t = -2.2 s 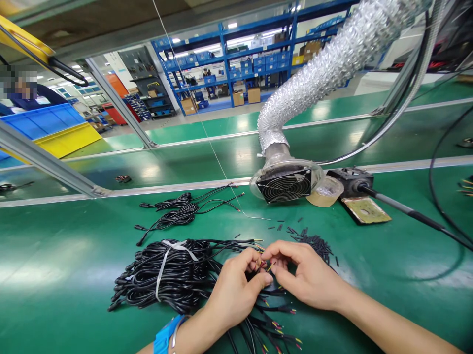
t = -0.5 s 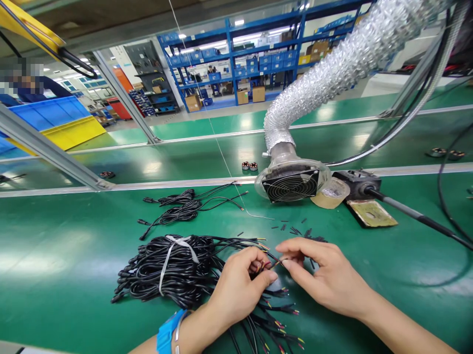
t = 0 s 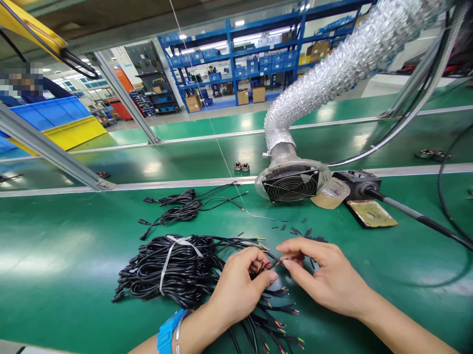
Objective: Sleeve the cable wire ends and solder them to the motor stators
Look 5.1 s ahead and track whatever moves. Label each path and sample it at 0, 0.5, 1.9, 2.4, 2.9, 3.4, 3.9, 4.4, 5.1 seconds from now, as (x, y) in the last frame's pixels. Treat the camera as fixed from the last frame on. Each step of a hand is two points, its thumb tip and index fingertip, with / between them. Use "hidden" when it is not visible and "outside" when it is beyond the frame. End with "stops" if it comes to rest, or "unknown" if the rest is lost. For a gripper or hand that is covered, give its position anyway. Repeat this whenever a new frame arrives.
right hand: (290, 262)/(280, 256) (291, 261)/(279, 254) (281, 273)/(268, 264) (293, 252)/(288, 257) (296, 233)/(299, 241) (287, 261)/(281, 257) (286, 264)/(279, 256) (289, 266)/(279, 256) (297, 254)/(294, 253)

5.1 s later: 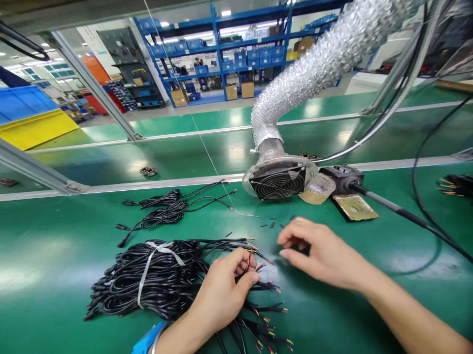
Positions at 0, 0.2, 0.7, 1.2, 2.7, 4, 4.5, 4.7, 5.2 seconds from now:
left hand: (255, 274)/(254, 275) (257, 275)/(255, 275) (256, 276)/(257, 278) (256, 276)/(256, 281) (254, 277)/(260, 285) (253, 271)/(255, 275) (251, 269)/(254, 270) (253, 271)/(251, 279) (255, 271)/(254, 278)
right hand: (285, 254)/(281, 253) (300, 250)/(302, 254) (282, 258)/(277, 265) (277, 267)/(264, 264) (279, 268)/(265, 266) (294, 224)/(292, 228) (285, 230)/(282, 236) (286, 228)/(282, 231) (277, 230)/(280, 236)

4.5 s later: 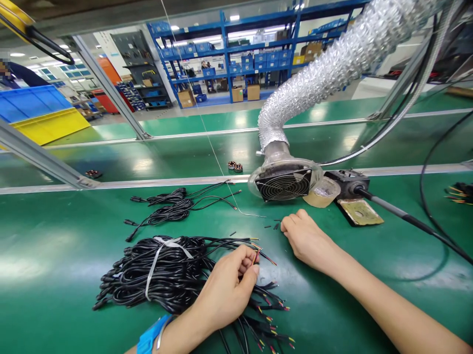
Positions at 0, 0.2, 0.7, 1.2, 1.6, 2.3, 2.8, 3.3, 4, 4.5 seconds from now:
black cable with colored wire ends: (256, 261) (257, 263) (260, 264) (258, 262) (259, 263) (258, 264) (260, 265) (260, 265) (259, 265) (261, 270)
short black heat-shrink sleeve: hidden hidden hidden hidden (268, 256) (264, 259) (266, 259) (264, 262) (264, 265) (265, 268)
right hand: (290, 231)/(286, 237) (291, 230)/(286, 233) (282, 231)/(284, 237) (293, 238)/(279, 237) (272, 250)/(272, 252) (268, 264)/(266, 254) (272, 251)/(273, 244) (271, 256)/(270, 249) (285, 240)/(280, 239) (301, 216)/(299, 221)

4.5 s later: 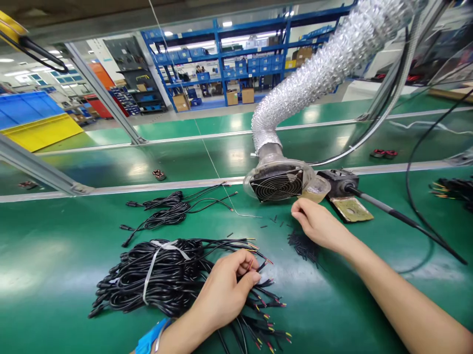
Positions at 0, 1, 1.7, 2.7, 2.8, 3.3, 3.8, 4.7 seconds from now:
left hand: (257, 273)/(257, 273) (254, 275)/(258, 277) (258, 284)/(259, 278) (255, 267)/(262, 279) (257, 269)/(261, 283) (256, 270)/(259, 286) (256, 270)/(262, 282) (253, 279)/(256, 272)
right hand: (295, 215)/(294, 220) (281, 265)/(264, 250) (269, 275)/(254, 271) (283, 243)/(280, 250) (275, 255)/(267, 260) (272, 261)/(262, 258) (271, 259)/(263, 253) (283, 221)/(286, 227)

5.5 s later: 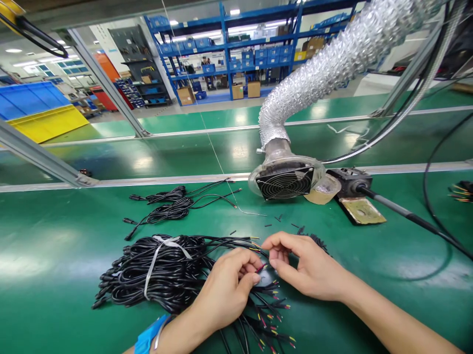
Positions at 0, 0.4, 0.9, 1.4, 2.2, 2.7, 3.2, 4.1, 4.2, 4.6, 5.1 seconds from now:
black cable with colored wire ends: hidden hidden hidden hidden hidden hidden hidden (237, 285) (256, 267) (254, 262) (248, 261)
left hand: (254, 276)/(261, 275) (256, 276)/(259, 269) (254, 273)/(259, 270) (252, 272)/(260, 274) (253, 272)/(259, 274) (255, 276)/(259, 271) (220, 255)/(233, 239) (241, 252)/(241, 252) (250, 264)/(253, 273) (250, 263)/(249, 267) (244, 261)/(252, 268)
right hand: (278, 264)/(266, 254) (270, 272)/(254, 260) (310, 228)/(311, 234) (292, 252)/(284, 257) (282, 263)/(274, 266) (271, 275)/(262, 272) (291, 307)/(261, 300) (289, 317)/(266, 309) (289, 318)/(265, 310) (321, 260)/(317, 266) (324, 258)/(326, 269)

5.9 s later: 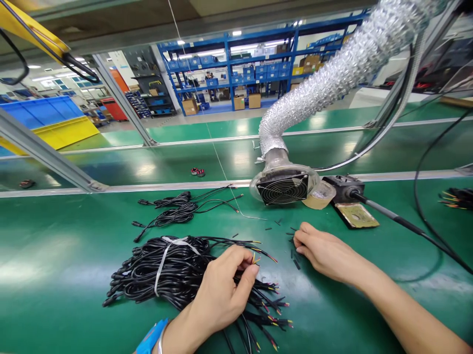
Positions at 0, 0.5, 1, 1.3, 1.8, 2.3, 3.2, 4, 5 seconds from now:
black cable with colored wire ends: (251, 262) (256, 266) (255, 265) (256, 266) (262, 276) (255, 272) (257, 269) (258, 268) (260, 271)
short black heat-shrink sleeve: hidden hidden hidden hidden hidden hidden hidden (273, 258) (266, 268)
left hand: (252, 268)/(253, 271) (256, 271)/(256, 273) (254, 270)/(254, 273) (256, 270)/(255, 275) (260, 276)/(260, 280) (251, 275)/(253, 280) (251, 271)/(253, 274) (252, 272)/(253, 276) (252, 275)/(255, 278)
right hand: (304, 245)/(304, 253) (288, 244)/(282, 247) (271, 268)/(275, 271) (270, 269)/(272, 269) (268, 275)/(267, 256) (297, 259)/(303, 265) (296, 250)/(296, 256) (277, 258)/(278, 261) (275, 268)/(271, 262)

